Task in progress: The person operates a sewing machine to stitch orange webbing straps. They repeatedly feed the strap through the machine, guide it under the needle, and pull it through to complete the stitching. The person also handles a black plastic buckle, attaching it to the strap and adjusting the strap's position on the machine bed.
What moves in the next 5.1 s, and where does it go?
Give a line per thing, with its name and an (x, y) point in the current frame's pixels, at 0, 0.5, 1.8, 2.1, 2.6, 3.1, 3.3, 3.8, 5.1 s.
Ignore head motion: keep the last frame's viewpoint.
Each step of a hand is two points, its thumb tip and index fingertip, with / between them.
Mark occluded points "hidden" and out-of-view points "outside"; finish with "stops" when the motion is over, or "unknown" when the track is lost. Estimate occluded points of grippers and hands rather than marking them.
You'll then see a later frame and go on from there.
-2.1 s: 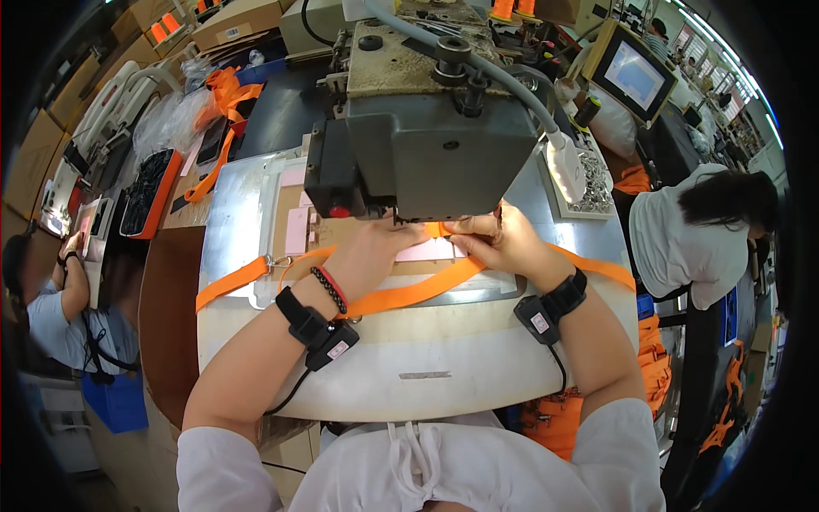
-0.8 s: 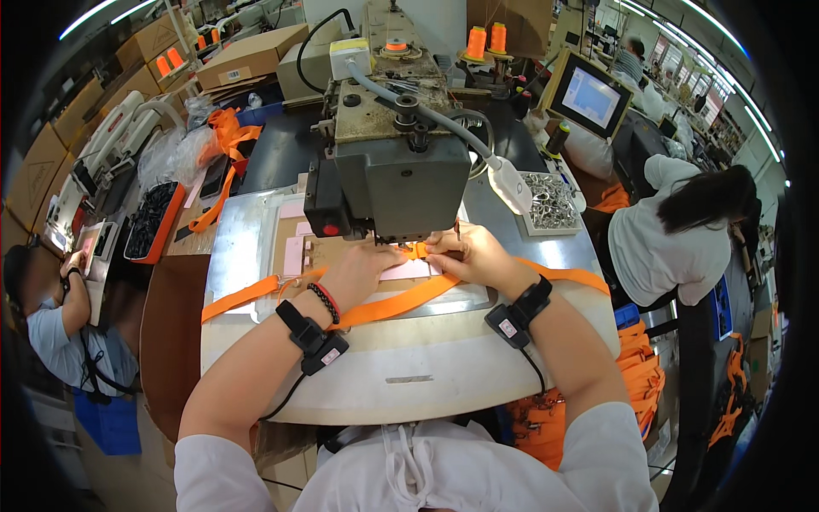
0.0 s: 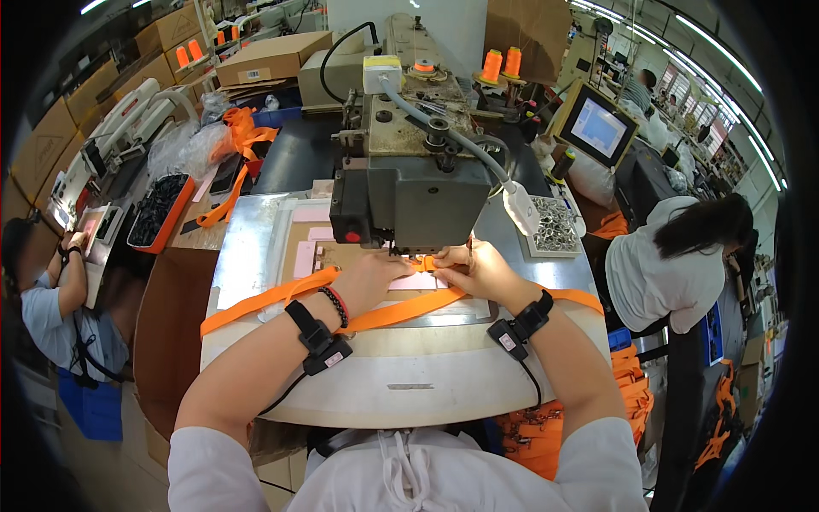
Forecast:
orange webbing strap with buckle and clasp: (402, 310) (406, 310) (364, 294) (360, 323) (334, 329) stops
silver metal snap hook: hidden hidden hidden hidden (557, 237) (575, 236) (543, 241) (491, 269) (435, 301)
left hand: (391, 277)/(410, 272) (394, 279)/(410, 272) (161, 275)/(152, 259) (371, 340)/(380, 313) (443, 299)/(447, 309) (438, 301)/(445, 299) (440, 304)/(447, 298) stops
right hand: (440, 279)/(439, 264) (444, 260)/(439, 258) (541, 298)/(524, 279) (513, 318)/(497, 295) (554, 248)/(554, 237) (568, 233)/(570, 231) (550, 238)/(546, 242) (509, 260)/(501, 267) (441, 294)/(446, 289)

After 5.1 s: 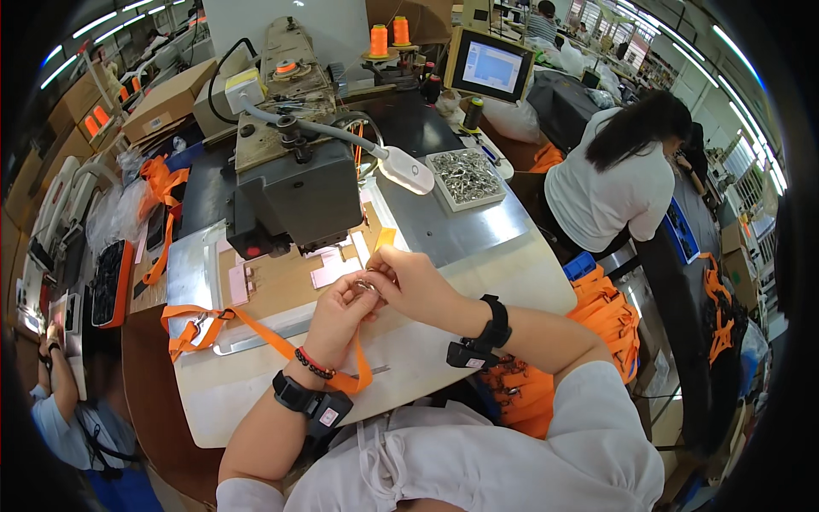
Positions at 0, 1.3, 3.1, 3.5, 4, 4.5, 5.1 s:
orange webbing strap with buckle and clasp: (279, 342) (282, 341) (274, 344) (266, 338) (283, 347) (278, 321) (277, 303)
silver metal snap hook: (367, 285) (378, 278) (411, 211) (387, 257) (463, 187) (435, 257) (370, 302)
left hand: (374, 290)/(376, 276) (385, 293)/(375, 261) (401, 320)/(410, 318) (377, 316)/(391, 305) (297, 369)/(297, 304) (264, 326)/(263, 317) (268, 302)/(270, 297)
right hand: (369, 277)/(374, 271) (398, 254)/(391, 262) (404, 218)/(409, 222) (399, 256)/(399, 261) (482, 189)/(475, 196) (441, 267)/(441, 260) (378, 309)/(378, 303)

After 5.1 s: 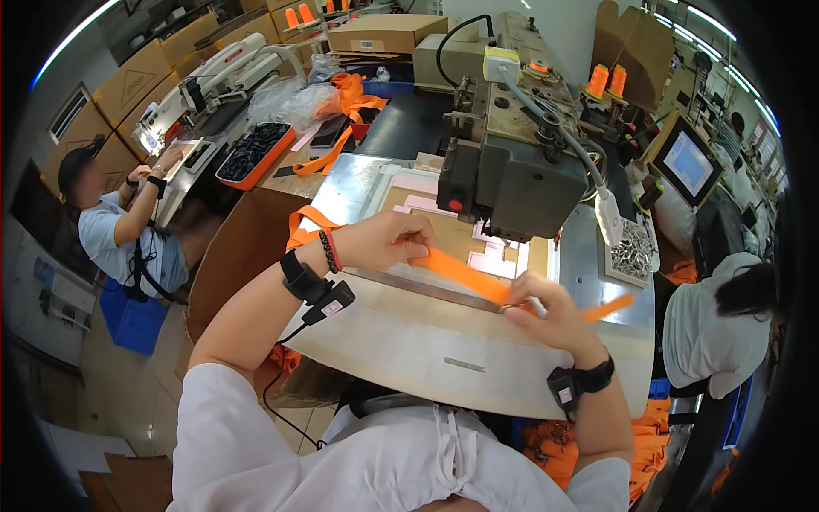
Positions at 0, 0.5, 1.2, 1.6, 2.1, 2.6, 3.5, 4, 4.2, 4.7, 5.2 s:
orange webbing strap with buckle and clasp: (429, 259) (424, 228) (436, 236) (431, 236) (418, 204) (416, 187) (429, 220) (429, 226) (430, 227) (427, 231) (436, 233)
silver metal snap hook: (507, 307) (626, 297) (503, 336) (527, 309) (519, 298) (510, 302) (537, 270) (514, 294) (518, 293) (516, 299) (526, 294)
left hand: (421, 253)/(424, 250) (370, 215)/(370, 214) (514, 306)/(511, 305) (504, 308)/(484, 298) (413, 250)/(410, 244) (451, 293)/(455, 269) (501, 280)/(494, 293) (501, 289)/(503, 284) (502, 292)/(510, 266) (500, 303)/(496, 293) (495, 302)/(502, 297)
right hand: (509, 316)/(512, 312) (626, 301)/(624, 298) (504, 346)/(502, 340) (526, 316)/(526, 311) (522, 303)/(523, 299) (512, 308)/(515, 300) (535, 273)/(541, 272) (516, 298)/(522, 293) (515, 301)/(522, 295) (513, 305)/(513, 284) (516, 302)/(512, 292)

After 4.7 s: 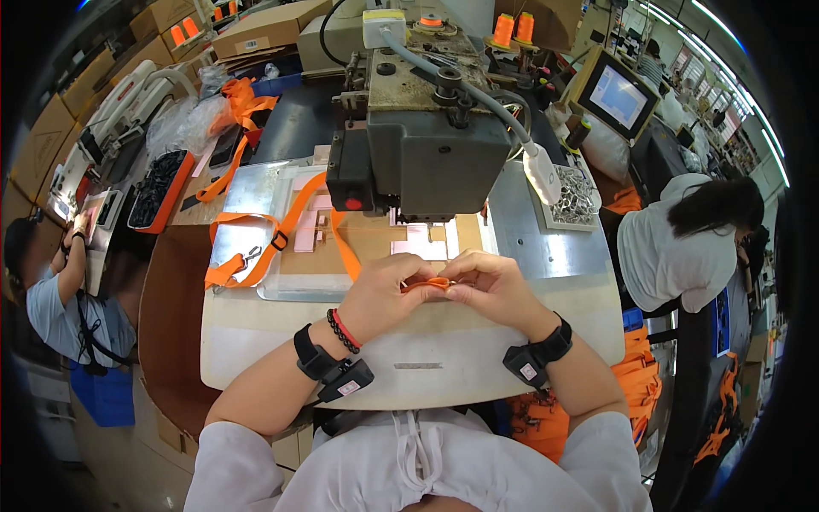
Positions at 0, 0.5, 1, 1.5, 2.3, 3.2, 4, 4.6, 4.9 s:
orange webbing strap with buckle and clasp: (338, 233) (349, 233) (354, 231) (362, 233) (362, 237) (363, 240) (365, 242) (360, 239) (356, 235)
silver metal snap hook: (454, 282) (464, 273) (457, 276) (458, 280) (460, 280) (462, 272) (467, 280) (470, 275) (461, 279)

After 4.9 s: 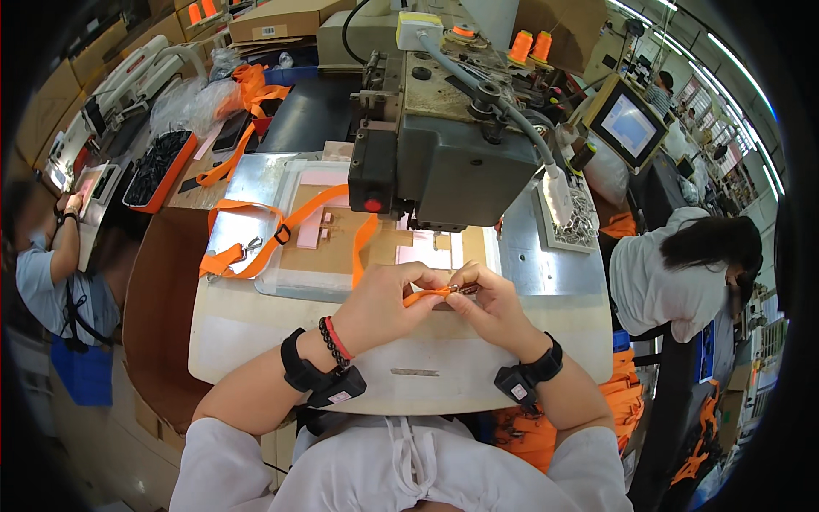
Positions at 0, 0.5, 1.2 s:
left hand: (435, 300)/(437, 289) (438, 297)/(437, 285) (431, 284)/(423, 282)

